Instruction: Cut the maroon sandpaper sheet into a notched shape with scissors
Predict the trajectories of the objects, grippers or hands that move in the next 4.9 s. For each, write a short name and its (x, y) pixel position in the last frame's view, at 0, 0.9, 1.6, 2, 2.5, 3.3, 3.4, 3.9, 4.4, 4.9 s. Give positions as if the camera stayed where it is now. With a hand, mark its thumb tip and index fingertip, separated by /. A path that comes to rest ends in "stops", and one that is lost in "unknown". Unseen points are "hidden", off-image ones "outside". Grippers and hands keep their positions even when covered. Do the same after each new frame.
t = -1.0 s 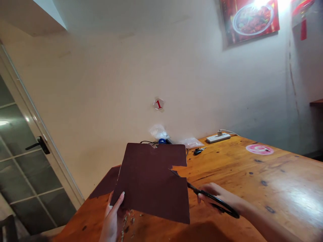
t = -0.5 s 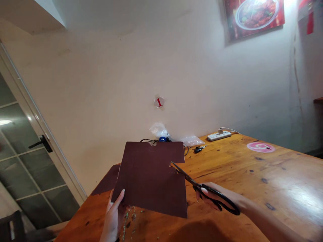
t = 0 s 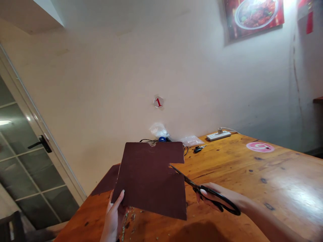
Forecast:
maroon notched sandpaper sheet: (152, 177) (154, 179) (154, 182) (152, 185) (152, 186) (148, 182) (149, 182) (152, 186) stops
large black scissors: (203, 189) (204, 191) (206, 196) (205, 200) stops

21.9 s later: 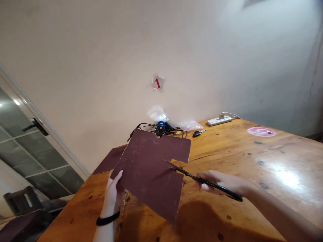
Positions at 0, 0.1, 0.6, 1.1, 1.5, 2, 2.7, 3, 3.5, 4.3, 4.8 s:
right hand: (199, 188)/(205, 190) (199, 189)/(206, 190) (200, 192)/(207, 191) (198, 190)/(206, 191) (199, 190)/(205, 192) (198, 189)/(205, 192) (198, 195)/(210, 191) (199, 197)/(209, 192) (199, 197)/(206, 194) (200, 190)/(203, 193) (198, 190)/(205, 192)

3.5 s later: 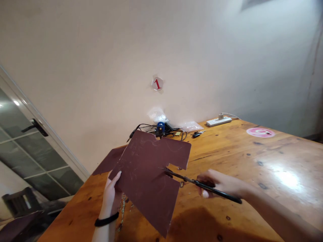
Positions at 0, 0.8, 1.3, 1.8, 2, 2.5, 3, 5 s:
right hand: (198, 197)/(205, 194) (198, 191)/(202, 194) (196, 191)/(204, 193) (195, 194)/(205, 192) (195, 196)/(206, 192) (197, 191)/(203, 196) stops

